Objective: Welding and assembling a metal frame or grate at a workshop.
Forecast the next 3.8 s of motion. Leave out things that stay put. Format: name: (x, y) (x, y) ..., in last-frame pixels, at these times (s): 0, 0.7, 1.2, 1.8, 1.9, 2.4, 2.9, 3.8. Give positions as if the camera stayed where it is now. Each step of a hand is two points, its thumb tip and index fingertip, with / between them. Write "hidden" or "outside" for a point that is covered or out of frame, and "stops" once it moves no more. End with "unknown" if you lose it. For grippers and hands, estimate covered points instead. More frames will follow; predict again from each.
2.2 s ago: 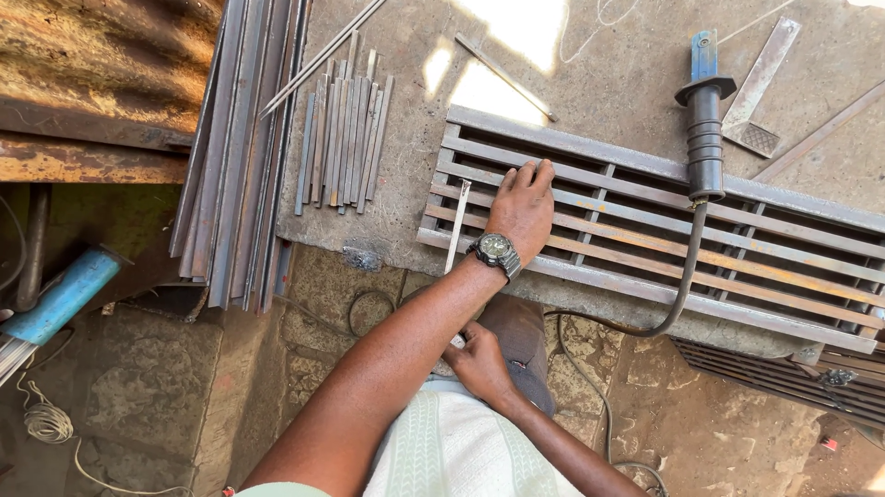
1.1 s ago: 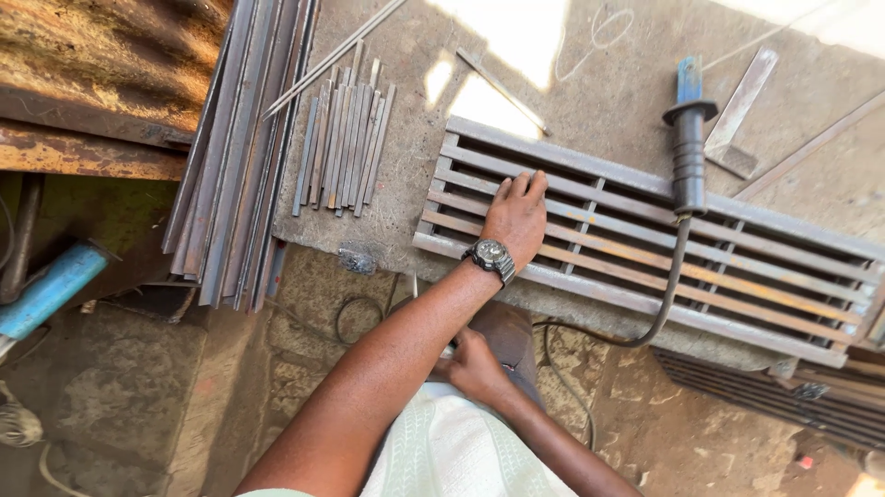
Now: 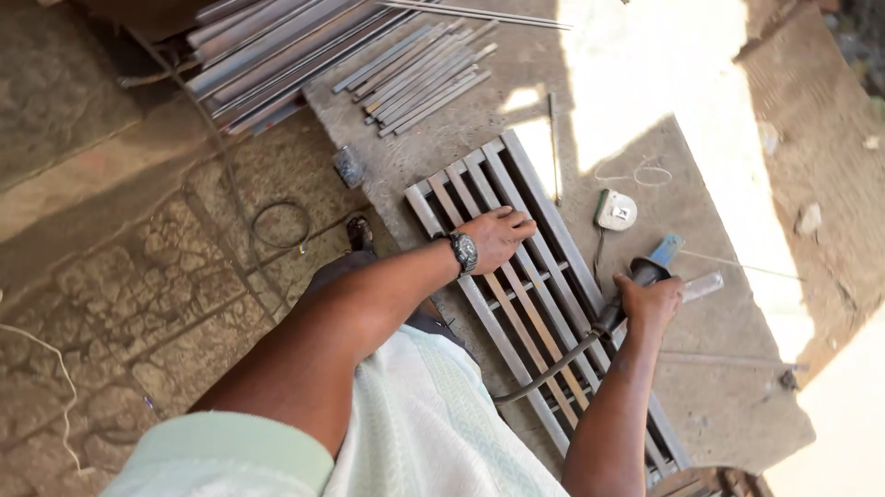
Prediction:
black and blue welding electrode holder: (640, 280) (697, 291) (666, 243) (684, 224) (684, 226) (686, 230) (684, 233) (666, 226)
right hand: (618, 276)/(671, 280) (655, 317)/(689, 286) (605, 274)/(625, 260) (598, 269)/(616, 251) (599, 269)/(617, 252) (604, 266)/(618, 253) (601, 269)/(615, 252) (575, 271)/(594, 243)

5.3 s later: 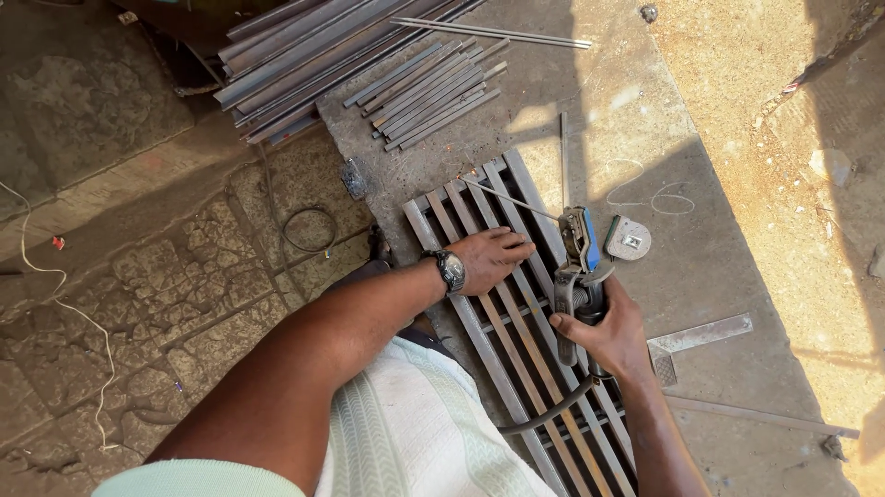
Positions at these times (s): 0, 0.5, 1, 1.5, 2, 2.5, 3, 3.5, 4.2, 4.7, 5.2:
black and blue welding electrode holder: (582, 287) (578, 288) (578, 287) (580, 280) (588, 278) (595, 282) (566, 276) (552, 278) stops
left hand: (496, 272)/(506, 261) (497, 273)/(506, 260) (495, 274)/(507, 259) (497, 271)/(508, 259) (496, 263)/(507, 251) (483, 257)/(501, 239) (472, 267)/(470, 256) (474, 275)/(474, 260) (473, 277)/(477, 260) (473, 278)/(475, 258) (470, 272)/(474, 258)
right hand: (557, 318)/(580, 275) (549, 316)/(576, 273) (551, 315)/(577, 278) (555, 312)/(576, 279) (567, 298)/(587, 283) (567, 304)/(591, 285) (539, 301)/(567, 278) (522, 305)/(550, 272) (515, 305)/(544, 273) (515, 305)/(543, 275) (525, 298)/(551, 277)

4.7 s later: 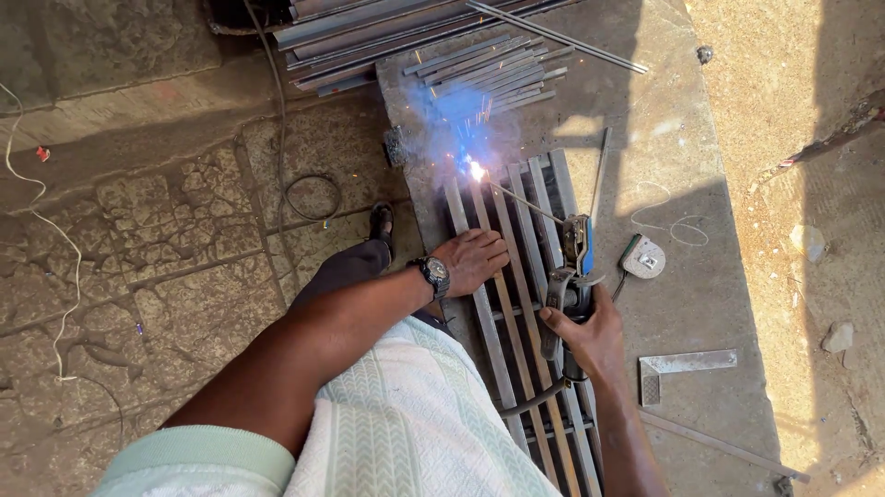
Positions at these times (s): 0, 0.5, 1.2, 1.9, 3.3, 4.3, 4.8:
black and blue welding electrode holder: (574, 293) (579, 290) outside outside outside stops
left hand: (495, 277)/(501, 259) (495, 270)/(502, 258) (557, 244)/(565, 231) (594, 339)/(639, 317) (599, 310)/(619, 292) stops
right hand: (542, 310)/(570, 287) (555, 304)/(577, 291) outside outside outside stops

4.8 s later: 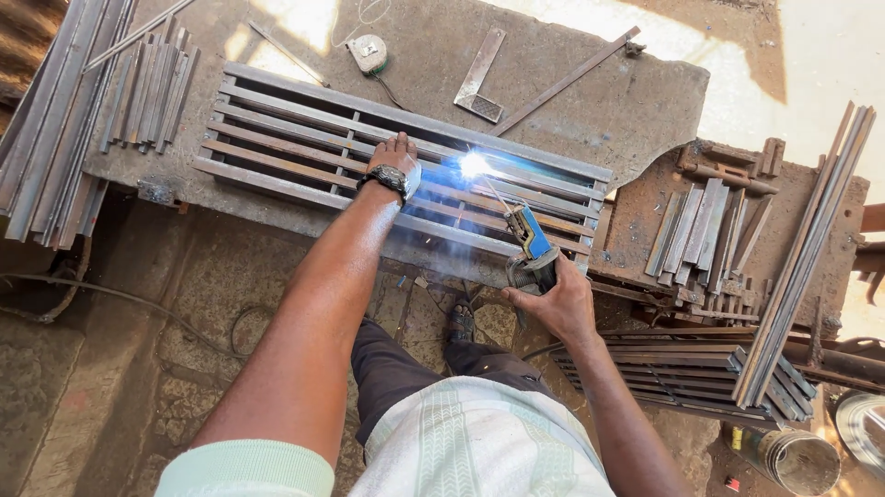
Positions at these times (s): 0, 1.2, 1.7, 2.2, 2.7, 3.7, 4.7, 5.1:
black and blue welding electrode holder: (534, 262) (524, 277) (524, 276) (523, 277) (529, 284) (518, 289) (517, 288) (527, 287)
left hand: (410, 159)/(410, 138) (403, 165)/(403, 141) (403, 163)/(403, 140) (406, 169)/(404, 141) (399, 166)/(401, 139) (399, 163)/(403, 139) (399, 163)/(402, 138) (408, 187)/(399, 136)
right hand: (505, 293)/(536, 257) (498, 309)/(525, 271) (497, 308)/(529, 270) (496, 309)/(530, 265) (501, 317)/(528, 280) (491, 324)/(519, 278) (491, 322)/(522, 272) (497, 320)/(521, 282)

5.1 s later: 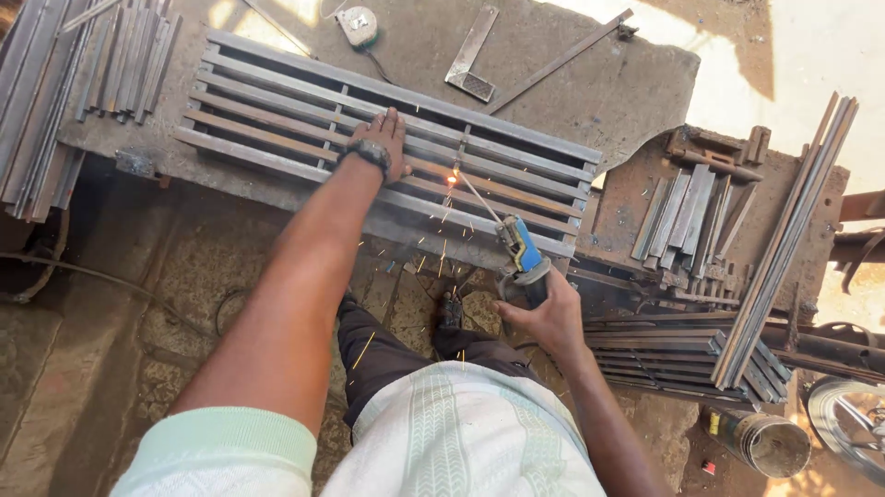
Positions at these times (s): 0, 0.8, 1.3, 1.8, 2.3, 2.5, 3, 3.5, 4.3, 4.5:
black and blue welding electrode holder: (527, 273) (512, 281) (513, 280) (512, 278) (510, 277) (516, 276) (540, 302) outside (789, 136) (778, 145)
left hand: (407, 168)/(400, 115) (406, 163)/(401, 113) (412, 165)/(404, 111) (408, 163)/(401, 112) (415, 178)/(402, 111) (416, 179)/(406, 111) (414, 183)/(405, 124) (413, 188)/(405, 131) unknown
right hand: (495, 306)/(520, 268) (486, 317)/(514, 269) (486, 314)/(515, 270) (485, 313)/(516, 268) (485, 311)/(514, 268) (488, 313)/(518, 269) (497, 329)/(536, 289) (722, 493)/outside (748, 149)/(812, 142) (738, 160)/(788, 160)

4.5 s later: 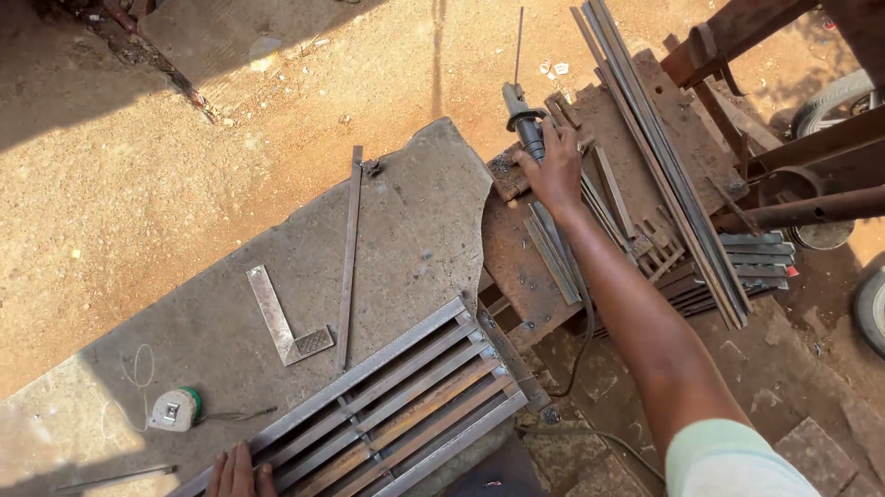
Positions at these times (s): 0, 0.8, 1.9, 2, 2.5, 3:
black and blue welding electrode holder: (528, 128) (480, 215) hidden hidden hidden hidden
slatted steel grate: (318, 456) outside outside outside outside (681, 429)
left hand: (263, 464)/(241, 444) (256, 433)/(248, 418) unknown
right hand: (517, 156)/(549, 118) (441, 411)/(451, 421) outside outside outside (746, 461)/(748, 443)

